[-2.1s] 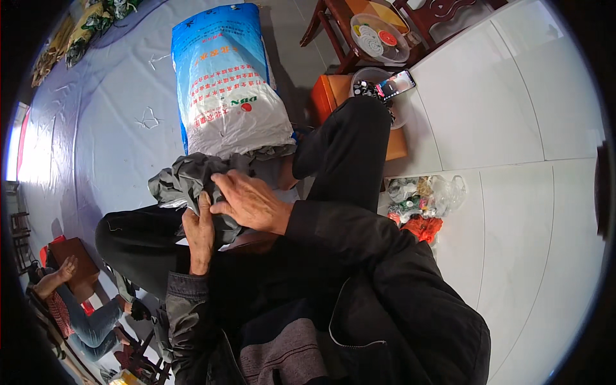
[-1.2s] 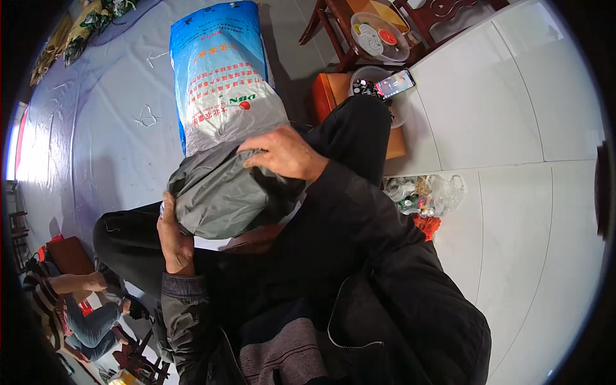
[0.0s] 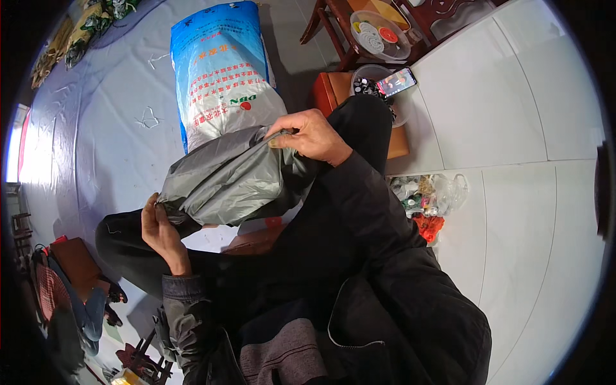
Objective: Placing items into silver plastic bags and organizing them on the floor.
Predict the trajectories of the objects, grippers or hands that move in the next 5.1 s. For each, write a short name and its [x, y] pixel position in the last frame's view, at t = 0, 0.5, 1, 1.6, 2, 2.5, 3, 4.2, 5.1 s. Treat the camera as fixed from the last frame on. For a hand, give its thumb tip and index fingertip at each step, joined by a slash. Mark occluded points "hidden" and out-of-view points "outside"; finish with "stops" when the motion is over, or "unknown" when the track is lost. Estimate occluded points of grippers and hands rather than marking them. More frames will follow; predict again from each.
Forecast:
grey fabric cover with silver lining: [231, 179] [230, 181] [235, 170] [236, 169] [237, 169] [241, 194] [242, 189] hidden [115, 280]
left hand: [160, 205]/[156, 194] [144, 206]/[143, 195] [169, 202]/[170, 197] [146, 203]/[150, 190] [156, 207]/[154, 196] [243, 217]/[223, 189] [230, 207]/[217, 190] [180, 312]/[175, 308] [83, 247]/[78, 240]
right hand: [273, 146]/[270, 135] [280, 134]/[275, 128] [282, 125]/[278, 120] [288, 120]/[284, 118] [287, 120]/[283, 116] [237, 163]/[235, 155] [241, 151]/[235, 134] [270, 137]/[264, 129] [248, 146]/[248, 148]

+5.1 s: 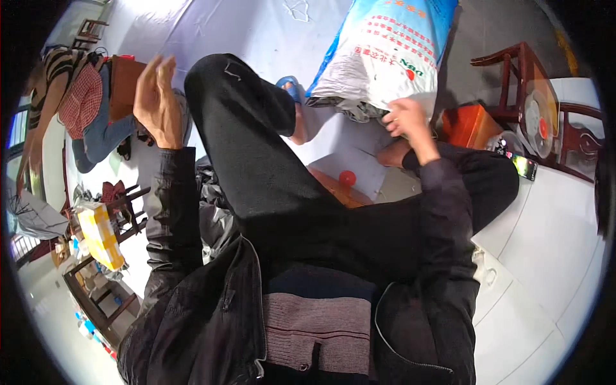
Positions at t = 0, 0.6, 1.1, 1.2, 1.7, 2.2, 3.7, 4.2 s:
grey fabric cover with silver lining: hidden hidden [332, 101] [338, 103] [344, 138] [364, 143] [342, 122] [338, 125]
left hand: [163, 67]/[162, 57] [307, 78]/[312, 74] [325, 95]/[330, 95] [328, 98]/[332, 101] [334, 97]/[350, 125] [348, 132]/[340, 124] [337, 122]/[347, 135] [322, 122]/[328, 124]
right hand: [390, 105]/[386, 106] [355, 103]/[356, 99] [340, 108]/[343, 108] [342, 103]/[345, 103] [348, 90]/[353, 90] [379, 97]/[383, 96] [367, 119]/[372, 107] [345, 145]/[353, 132]

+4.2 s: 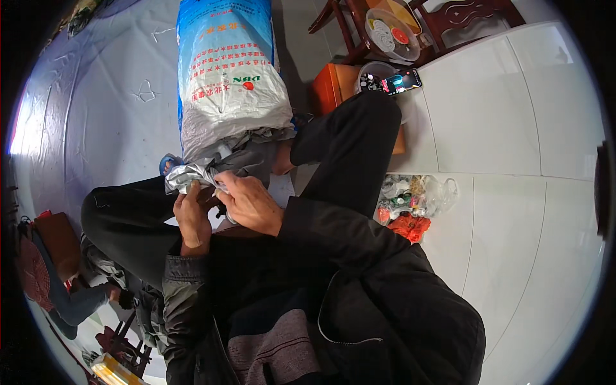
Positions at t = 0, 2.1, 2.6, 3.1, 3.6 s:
left hand: [197, 184]/[203, 182] [200, 177]/[214, 165] [202, 180]/[208, 161] [183, 173]/[194, 161] [195, 176]/[200, 159]
right hand: [218, 193]/[218, 178] [217, 226]/[201, 216] [234, 160]/[228, 148] [245, 199]/[246, 191] [229, 161]/[234, 162]

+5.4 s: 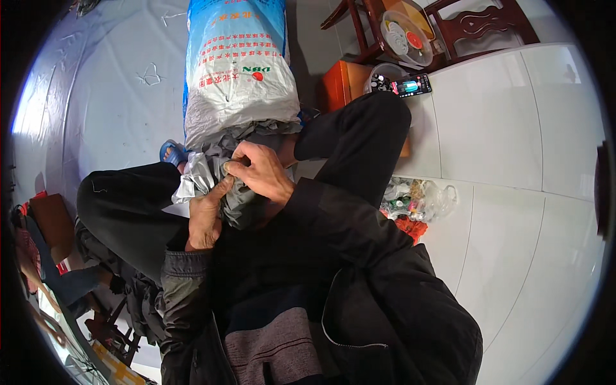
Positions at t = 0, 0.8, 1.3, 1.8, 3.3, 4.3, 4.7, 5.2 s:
grey fabric cover with silver lining: [223, 181] [219, 179] [216, 185] [219, 179] [219, 185] [243, 181] [236, 184] [232, 183]
left hand: [227, 179]/[218, 164] [234, 188]/[219, 165] [222, 198]/[214, 168] [229, 177]/[224, 159] [219, 182]/[228, 170] [215, 177]/[223, 168] stops
right hand: [229, 165]/[237, 161] [222, 172]/[235, 169] [225, 163]/[237, 162] [234, 156]/[240, 157] [223, 162]/[232, 159] [397, 95]/[398, 98] [378, 104]/[378, 104] [383, 102]/[385, 105]

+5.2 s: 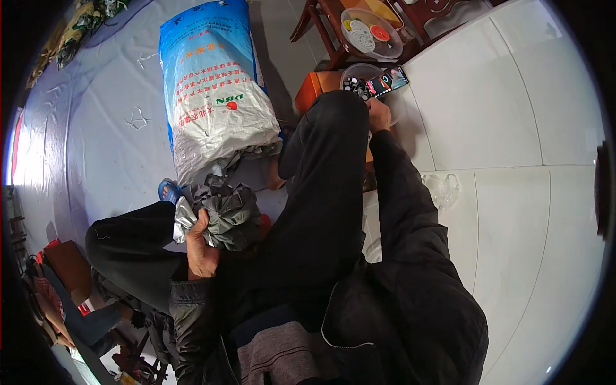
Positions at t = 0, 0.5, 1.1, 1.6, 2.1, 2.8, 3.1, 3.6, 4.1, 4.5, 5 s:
grey fabric cover with silver lining: [221, 216] [223, 215] [213, 217] [211, 221] [205, 220] [201, 226] [208, 223] [212, 224] [215, 218] [219, 218] [242, 231]
small black and white cap: hidden [376, 108] [324, 147] [234, 220] [231, 221] [225, 223] hidden hidden hidden hidden hidden
left hand: [204, 211]/[210, 202] [205, 210]/[212, 202] [200, 218]/[208, 202] [204, 216]/[212, 202] [208, 218]/[216, 208] [216, 224]/[210, 210] [219, 223]/[208, 210] [226, 225]/[215, 212] [236, 235]/[226, 218] [235, 231]/[228, 220] [237, 244]/[233, 236]
right hand: [364, 104]/[366, 106] [375, 103]/[375, 102] [392, 93]/[390, 88] [238, 217]/[239, 213] [233, 219]/[237, 213] [229, 220]/[234, 213] [233, 218]/[230, 200] [239, 219]/[245, 208] [239, 229]/[249, 225] [211, 268]/[202, 262] [230, 234]/[225, 227]

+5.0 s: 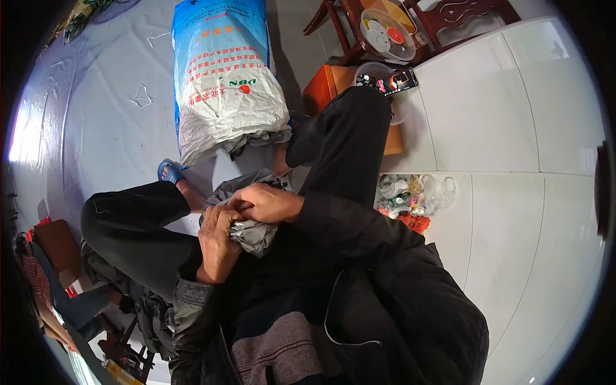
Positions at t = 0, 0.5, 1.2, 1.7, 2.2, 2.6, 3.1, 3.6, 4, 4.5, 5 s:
grey fabric cover with silver lining: [248, 214] [244, 218] [241, 218] [241, 217] [239, 221] [240, 221] [229, 222] [225, 232] [224, 230] [232, 224] [248, 211]
left hand: [243, 227]/[240, 217] [227, 219]/[219, 205] [227, 219]/[220, 203] [226, 219]/[217, 203] [224, 222]/[217, 206] [220, 218]/[210, 200] [215, 217]/[205, 199] [226, 227]/[212, 211] [225, 220]/[208, 199] [228, 218]/[218, 201] [236, 215]/[229, 204]
right hand: [236, 217]/[230, 209] [231, 227]/[234, 223] [222, 218]/[232, 216] [223, 220]/[228, 218] [222, 226]/[228, 223] [223, 225]/[237, 223] [229, 226]/[234, 226] [239, 231]/[243, 232] [238, 229]/[238, 226] [234, 220]/[247, 217] [352, 92]/[347, 92]

